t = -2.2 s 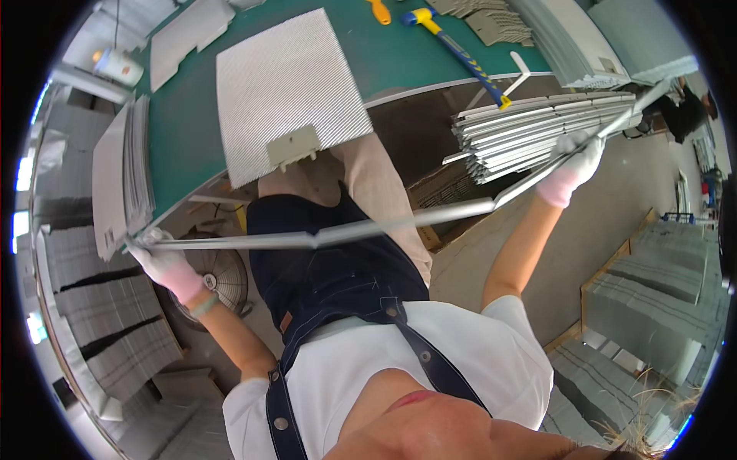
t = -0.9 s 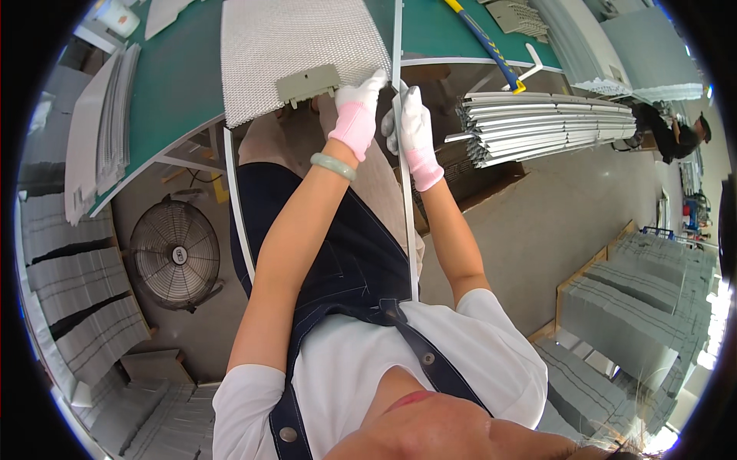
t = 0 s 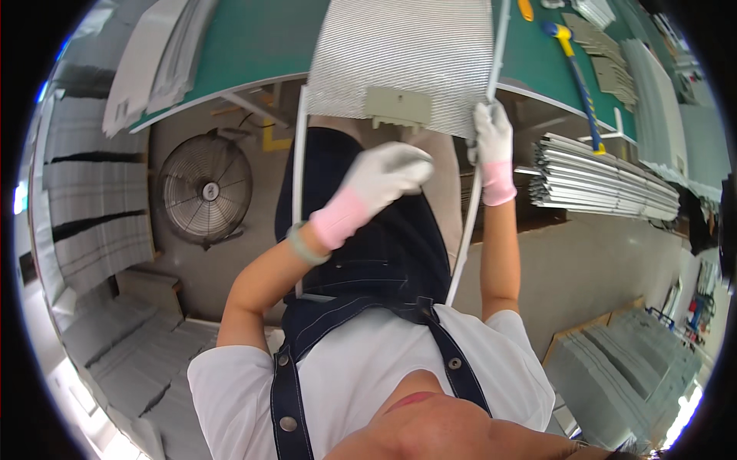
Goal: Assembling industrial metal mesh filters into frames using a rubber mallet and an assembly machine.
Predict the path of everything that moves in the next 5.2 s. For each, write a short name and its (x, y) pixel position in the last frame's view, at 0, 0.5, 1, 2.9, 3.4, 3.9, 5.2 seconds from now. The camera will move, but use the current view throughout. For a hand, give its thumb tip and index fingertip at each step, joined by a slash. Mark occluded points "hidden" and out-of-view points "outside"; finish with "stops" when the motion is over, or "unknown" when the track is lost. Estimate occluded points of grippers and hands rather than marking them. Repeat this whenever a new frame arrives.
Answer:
aluminum frame strip: (473, 207) (477, 208) (477, 211) outside outside outside (424, 10)
silver mesh panel with latch: (401, 58) (403, 53) (399, 59) outside outside outside (419, 113)
left hand: (406, 153)/(412, 155) (310, 93)/(314, 100) (307, 98)/(322, 82) unknown

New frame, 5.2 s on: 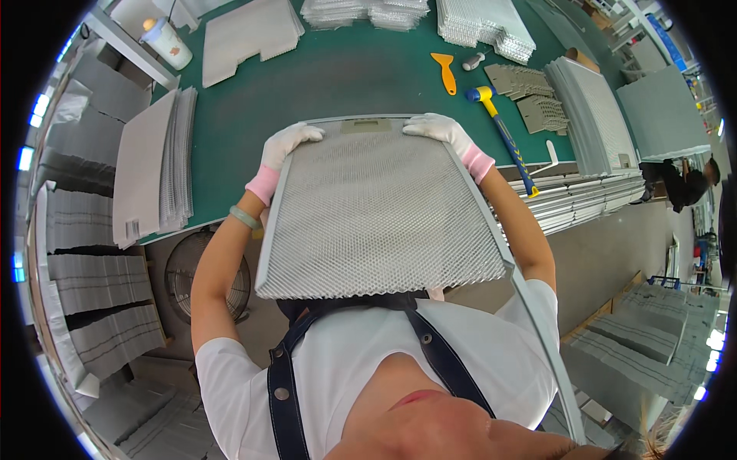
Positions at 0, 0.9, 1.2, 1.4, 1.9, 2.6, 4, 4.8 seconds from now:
aluminum frame strip: (366, 118) (355, 116) (357, 116) (357, 114) (358, 115) (360, 110) (368, 132) (361, 133)
silver mesh panel with latch: (378, 207) (368, 147) (369, 203) (367, 199) (373, 50) (352, 56) (362, 42) (355, 49)
left hand: (305, 142)/(318, 139) (240, 124)/(256, 125) (263, 246)/(281, 238) (257, 237)/(279, 230) (246, 43)/(256, 20) (237, 24)/outside (252, 35)/(247, 16) (262, 34)/(260, 11)
right hand: (420, 151)/(406, 133) (429, 142)/(408, 113) (433, 150)/(387, 127) (437, 145)/(390, 126) (413, 112)/(435, 81) (452, 10)/outside outside outside

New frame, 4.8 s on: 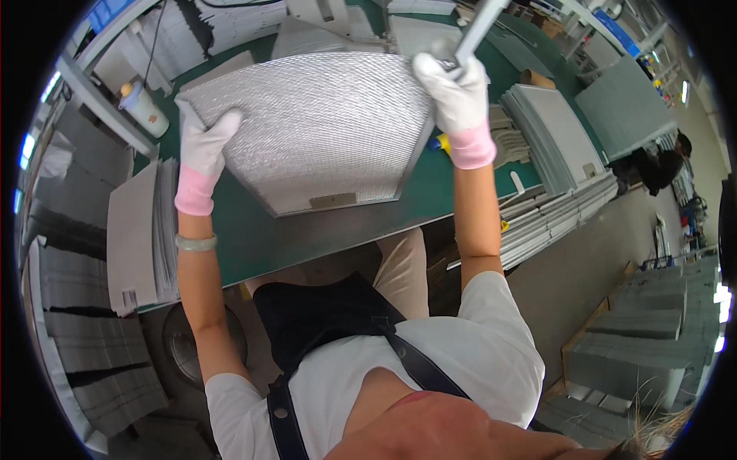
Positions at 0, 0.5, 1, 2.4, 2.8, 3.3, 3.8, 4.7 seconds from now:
aluminum frame strip: (336, 207) (337, 205) (324, 209) (311, 211) (305, 210) (298, 211) (282, 209) (303, 129)
silver mesh panel with latch: (322, 127) (322, 128) (322, 130) (314, 115) (307, 122) (300, 124) (290, 137) (297, 128)
blue and yellow rubber mallet: (447, 147) (447, 147) (447, 147) (447, 147) (447, 147) (447, 147) (447, 147) (469, 175)
left hand: (238, 112)/(233, 88) (200, 86)/(216, 79) (219, 81)/(181, 56) (221, 72)/(201, 43) (216, 75)/(199, 49) (221, 76)/(209, 57) (220, 85)/(196, 55) (406, 146)/(412, 121)
right hand: (415, 63)/(414, 60) (413, 69)/(491, 23) (432, 74)/(424, 54) (434, 64)/(425, 45) (343, 62)/(348, 51) (272, 64)/(287, 52) (224, 81)/(244, 64) (464, 179)/(474, 178)

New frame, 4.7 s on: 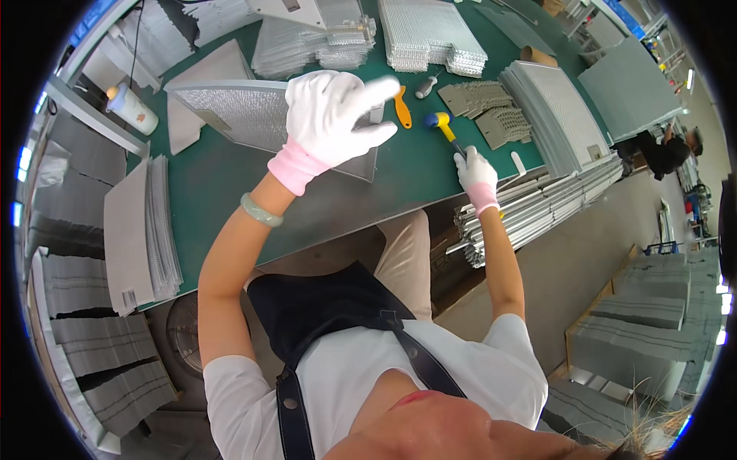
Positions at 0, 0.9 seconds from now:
blue and yellow rubber mallet: (461, 151) (460, 91)
left hand: (383, 127)/(386, 99) (379, 101)/(352, 87)
right hand: (455, 155)/(466, 154) (467, 120)/(482, 116)

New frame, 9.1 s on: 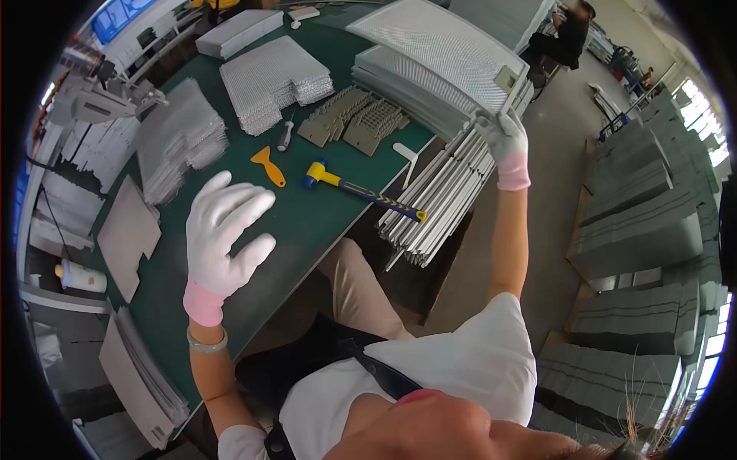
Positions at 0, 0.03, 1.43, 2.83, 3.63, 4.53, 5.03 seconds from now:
thin notched mesh sheet: (132, 379) (132, 379) (132, 379) (132, 379) (146, 402) (131, 412) (121, 399)
left hand: (267, 237)/(268, 199) (260, 239)/(262, 206) (155, 420)/(139, 422) (153, 413)/(131, 410) (142, 419)/(120, 416) (126, 436)/(115, 436) (127, 423)/(119, 421)
right hand: (503, 113)/(497, 102) (495, 109)/(491, 100) (183, 449)/(149, 428) (121, 423)/(111, 398) (134, 416)/(120, 411) (144, 386)/(124, 362) (131, 391)/(120, 361)

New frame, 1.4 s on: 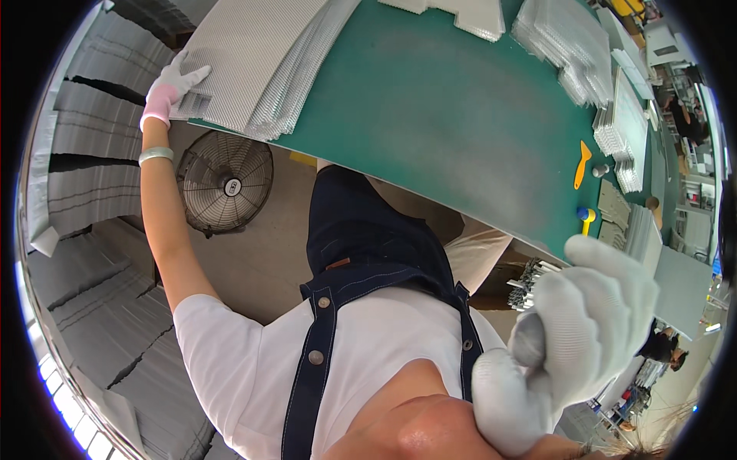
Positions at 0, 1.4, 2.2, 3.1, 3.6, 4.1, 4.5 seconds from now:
thin notched mesh sheet: (242, 55) (242, 55) (242, 58) (218, 42) (230, 19) (214, 20) (468, 115)
left hand: (201, 76)/(179, 57) (213, 70)/(192, 40) (194, 59)/(177, 30) (152, 51)/(139, 38) (171, 44)/(165, 31) (144, 37)/(137, 23) (389, 140)/(393, 78)
right hand: (508, 335)/(544, 271) (629, 278)/(642, 223) (592, 256)/(598, 209) (310, 57)/(342, 14) (254, 32)/(295, 1) (281, 18)/outside (508, 164)/(525, 141)

